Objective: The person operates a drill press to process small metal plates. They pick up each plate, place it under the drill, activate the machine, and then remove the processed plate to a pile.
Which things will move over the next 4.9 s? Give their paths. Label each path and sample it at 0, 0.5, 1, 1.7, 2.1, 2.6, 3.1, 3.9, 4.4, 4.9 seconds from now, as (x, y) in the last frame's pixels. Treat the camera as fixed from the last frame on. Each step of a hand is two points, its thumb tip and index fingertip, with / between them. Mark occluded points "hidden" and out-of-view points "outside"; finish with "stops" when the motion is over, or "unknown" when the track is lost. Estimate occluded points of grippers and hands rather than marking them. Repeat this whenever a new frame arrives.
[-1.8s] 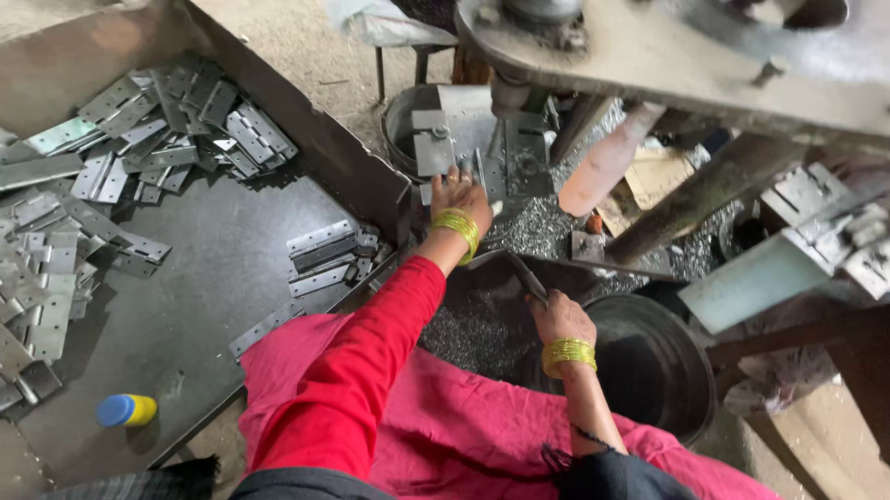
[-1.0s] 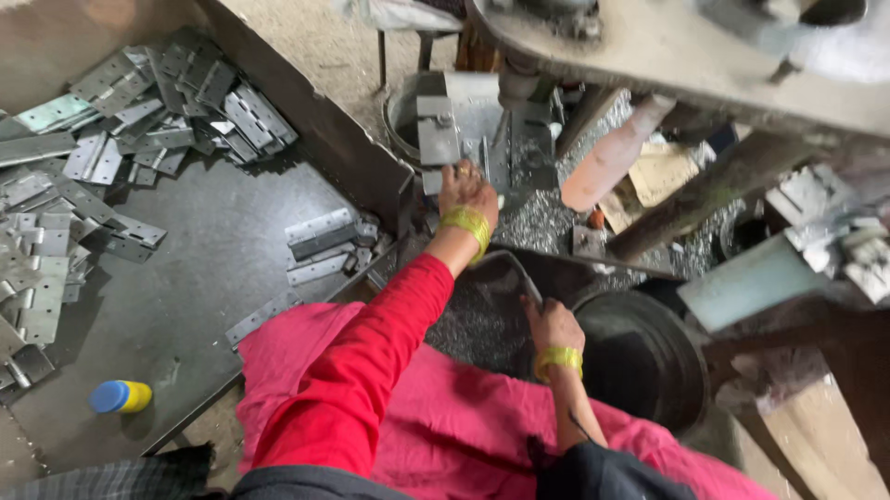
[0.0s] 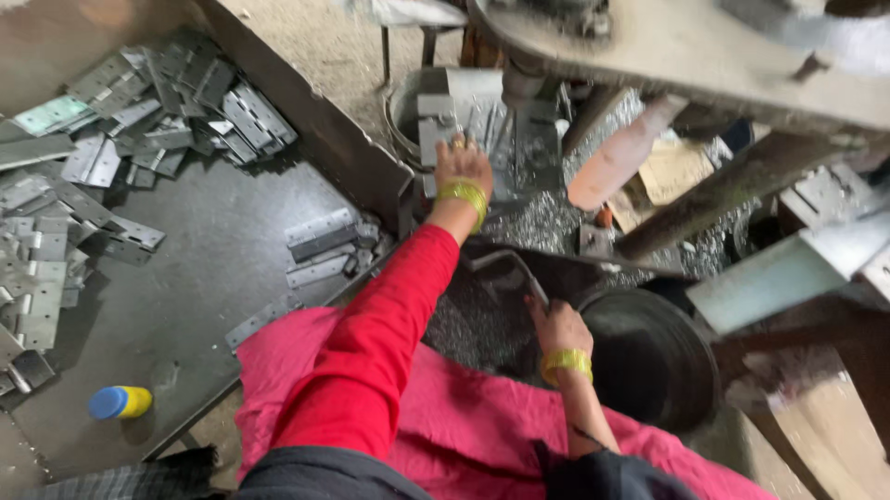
bent metal drill press lever: (533, 283) (536, 283) (534, 286) (556, 267) (558, 273) (552, 274) (533, 272) (536, 269) (539, 260) (540, 270)
steel hinge plate: (487, 136) (485, 118) (487, 120) (473, 109) stops
steel hinge plate: (261, 324) (261, 324) (261, 324) (278, 310) (293, 298) (277, 303) (396, 235) (481, 168) stops
left hand: (486, 161)/(481, 157) (489, 127)/(486, 115) (482, 154)/(478, 142) (261, 323)/(264, 298) (284, 297)/(289, 267) (278, 311)/(268, 294) (371, 229)/(386, 214) (493, 202)/(478, 165) (494, 183)/(479, 157) (488, 187)/(475, 164)
right hand: (529, 294)/(548, 312) (532, 296)/(552, 315) (532, 303)/(549, 319) (559, 287)/(586, 294) (556, 298)/(582, 291) (550, 296)/(575, 294) (535, 293)/(556, 293) (534, 284)/(556, 289) (538, 279)/(562, 288) (538, 284)/(558, 299)

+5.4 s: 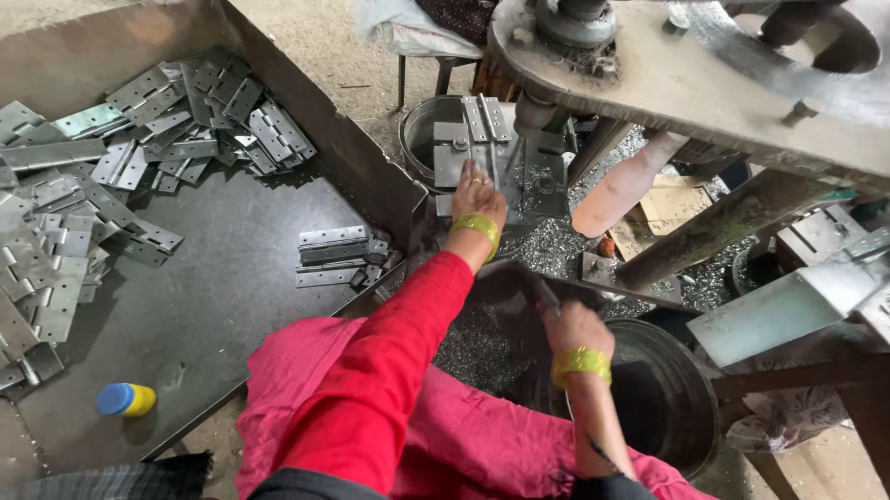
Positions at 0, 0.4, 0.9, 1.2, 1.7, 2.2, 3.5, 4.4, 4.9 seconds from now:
steel hinge plate: (491, 167) (493, 154) (497, 143) (498, 197) (497, 206) (501, 189) (500, 193) (498, 199) (501, 203)
left hand: (496, 196)/(486, 181) (489, 181)/(482, 167) (492, 170)/(485, 155) (496, 241)/(481, 205) (481, 218)/(486, 197) (503, 208)/(497, 202) (514, 215)/(496, 185) (497, 222)/(490, 192) (499, 225)/(492, 197)
right hand: (541, 306)/(563, 322) (535, 315)/(555, 331) (536, 319)/(554, 337) (539, 302)/(563, 302) (535, 292)/(552, 294) (538, 298)/(560, 296) stops

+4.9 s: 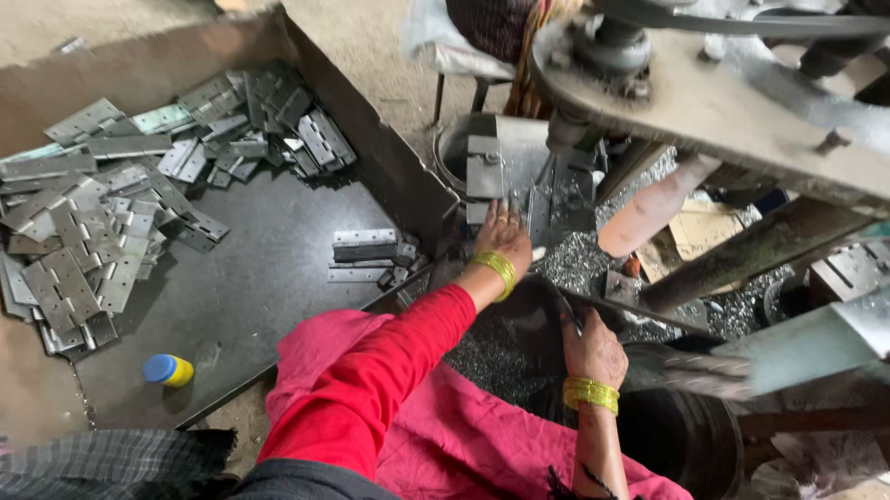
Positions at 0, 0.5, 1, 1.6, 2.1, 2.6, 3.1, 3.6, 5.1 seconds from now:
bent metal drill press lever: (566, 304) (570, 308) (586, 310) (591, 307) (593, 311) (598, 316) (574, 323) (558, 311) (564, 314)
left hand: (525, 238)/(520, 210) (527, 238)/(522, 219) (375, 251)/(352, 234) unknown
right hand: (566, 317)/(587, 315) (570, 318)/(590, 315) (588, 327)/(605, 322) (603, 331)/(613, 333) (608, 337)/(617, 340) (615, 352)/(622, 356) (578, 337)/(598, 336) (561, 328)/(578, 335) (561, 321)/(581, 339)

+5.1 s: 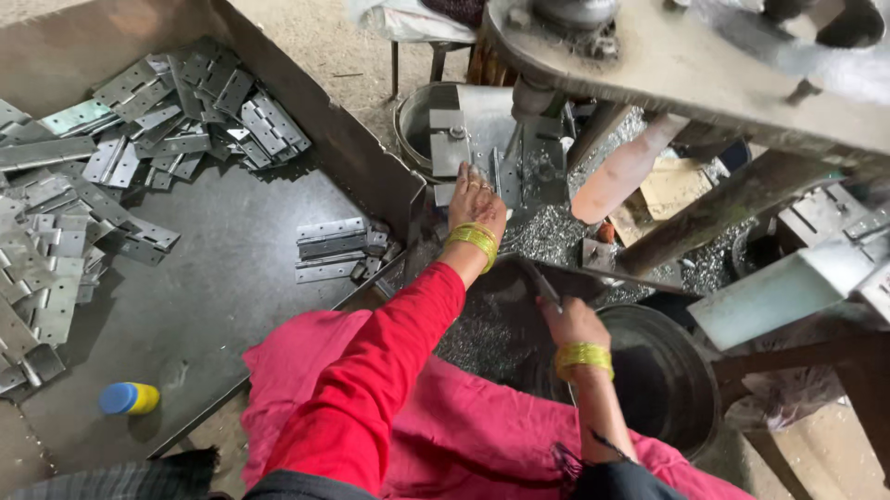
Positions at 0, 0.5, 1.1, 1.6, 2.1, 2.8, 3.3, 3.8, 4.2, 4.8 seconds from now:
steel hinge plate: (495, 178) (491, 170) (492, 162) (494, 150) (500, 146) (486, 125) stops
steel hinge plate: (331, 237) (331, 237) (331, 237) (331, 237) (331, 237) (331, 237) (343, 238) (328, 246) (310, 238) (332, 157)
left hand: (490, 209)/(481, 206) (494, 189)/(481, 169) (492, 191)/(482, 172) (490, 169)/(482, 150) (485, 175)/(481, 152) (483, 221)/(488, 187) (354, 284)/(328, 228) (311, 257)/(316, 247) (305, 255)/(300, 241) (329, 170)/(322, 160)
right hand: (541, 293)/(562, 309) (540, 292)/(562, 307) (530, 304)/(547, 319) (535, 298)/(552, 314) (537, 299)/(554, 312) (556, 301)/(581, 311) (561, 295)/(580, 293) (553, 293)/(575, 296) stops

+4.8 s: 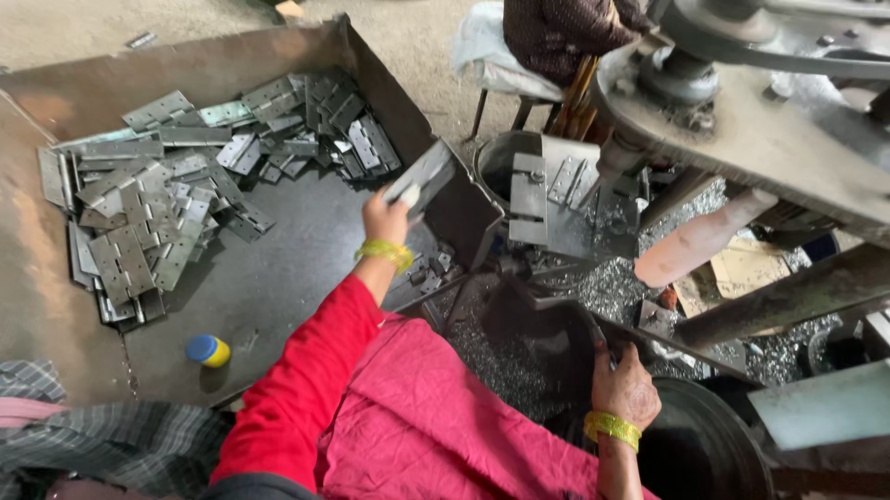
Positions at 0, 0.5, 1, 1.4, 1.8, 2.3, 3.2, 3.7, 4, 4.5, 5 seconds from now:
bent metal drill press lever: (595, 331) (593, 331) (592, 335) (593, 313) (590, 339) (587, 347) (586, 355) (586, 349) (599, 326) (587, 341) (592, 328)
steel hinge plate: (420, 179) (511, 184) (561, 237) (565, 231) (566, 223) (564, 220) (562, 206) (568, 192) (570, 184) (567, 182) (563, 210)
left hand: (414, 190)/(409, 180) (485, 225)/(510, 211) (567, 266)/(569, 238) (558, 267)/(554, 234) (566, 255)/(556, 238) (561, 260)/(559, 233) (564, 239)/(559, 238) (567, 226)/(560, 203) (564, 212)/(553, 198) (561, 206)/(555, 187) (557, 247)/(549, 215)
right hand: (601, 344)/(622, 348) (599, 344)/(617, 349) (596, 347)/(614, 349) (596, 330)/(615, 341) (587, 353)/(606, 373) (580, 356)/(595, 379) (584, 361)/(601, 383) (580, 363)/(596, 386) (593, 341)/(617, 367) (586, 351)/(603, 376) (589, 336)/(611, 345)

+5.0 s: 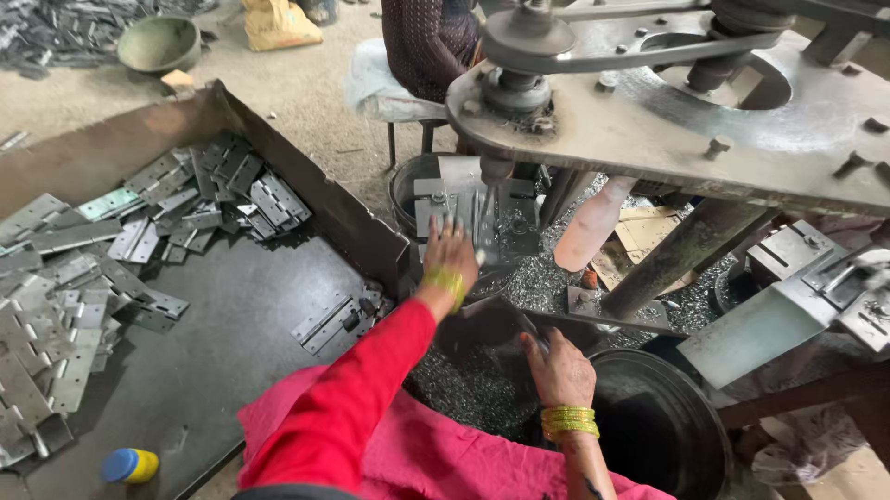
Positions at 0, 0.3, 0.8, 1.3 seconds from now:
steel hinge plate: (473, 222) (477, 261) (476, 238) (473, 234)
left hand: (479, 258)/(465, 229) (477, 273)/(481, 258) (486, 260)/(472, 250) (478, 245)/(468, 234)

